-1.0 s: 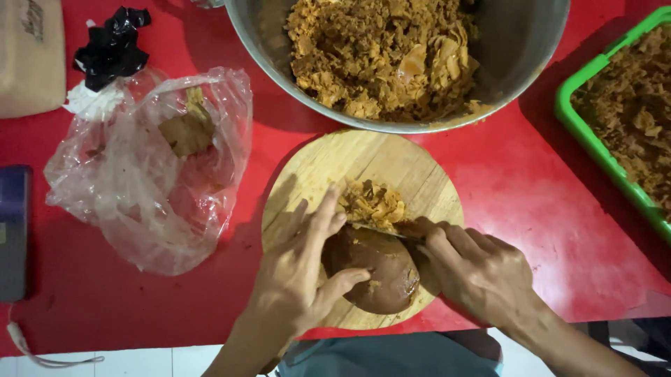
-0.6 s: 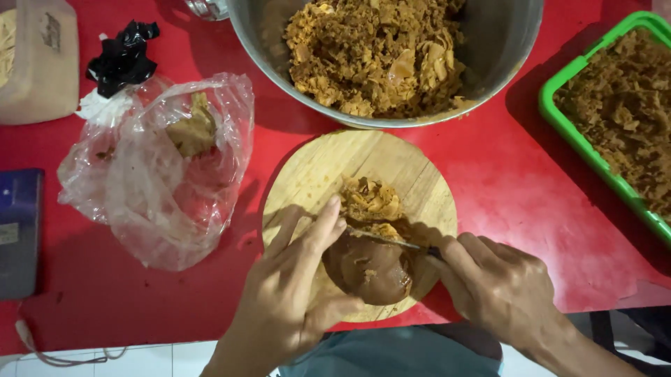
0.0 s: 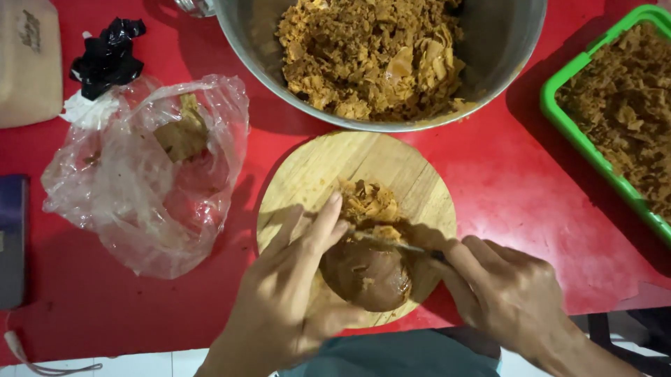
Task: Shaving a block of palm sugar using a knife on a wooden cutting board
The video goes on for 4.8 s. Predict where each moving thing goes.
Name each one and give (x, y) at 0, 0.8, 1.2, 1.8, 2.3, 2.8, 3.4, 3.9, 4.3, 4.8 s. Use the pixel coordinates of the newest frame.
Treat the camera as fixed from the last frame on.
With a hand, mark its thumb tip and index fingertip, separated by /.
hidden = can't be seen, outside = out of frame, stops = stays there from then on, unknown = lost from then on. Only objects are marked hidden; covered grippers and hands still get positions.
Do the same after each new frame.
small knife with dark handle: (413, 248) (411, 256) (402, 235) (397, 241) (401, 239) (389, 230) (390, 244) (374, 229) (378, 237) (388, 233)
left hand: (365, 318)/(333, 213) (360, 342)/(323, 221) (374, 275)/(335, 188) (363, 299)/(314, 207) (363, 297)/(324, 211) (363, 282)/(308, 209) (360, 322)/(300, 230) (333, 303)/(296, 242) (311, 352)/(265, 296) (314, 345)/(272, 297)
right hand: (436, 262)/(438, 250) (430, 272)/(427, 245) (420, 250)/(410, 225) (420, 246)/(421, 239) (420, 250)/(418, 230) (406, 236)/(422, 235) (405, 257)/(421, 238) (404, 238)/(413, 234) (415, 250)/(401, 232) (421, 243)/(433, 240)

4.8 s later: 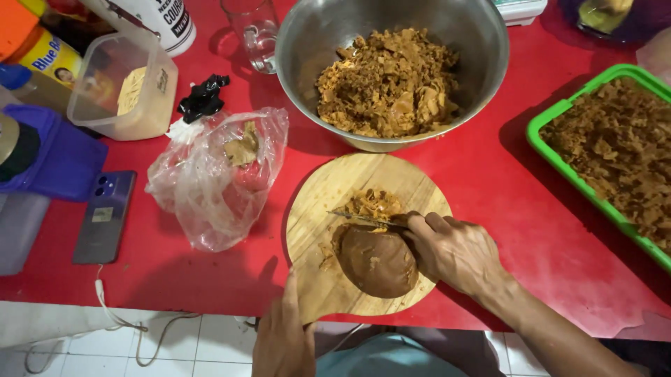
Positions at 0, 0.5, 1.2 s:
small knife with dark handle: (384, 223) (391, 229) (384, 247)
round wooden cutting board: (369, 232) (372, 244) (355, 265)
brown palm sugar block: (379, 262) (388, 270) (368, 297)
left hand: (319, 327)/(289, 272) (340, 348)/(290, 266) (254, 329)/(256, 289)
right hand: (410, 233)/(420, 231) (415, 243)/(423, 229) (417, 261)/(404, 231)

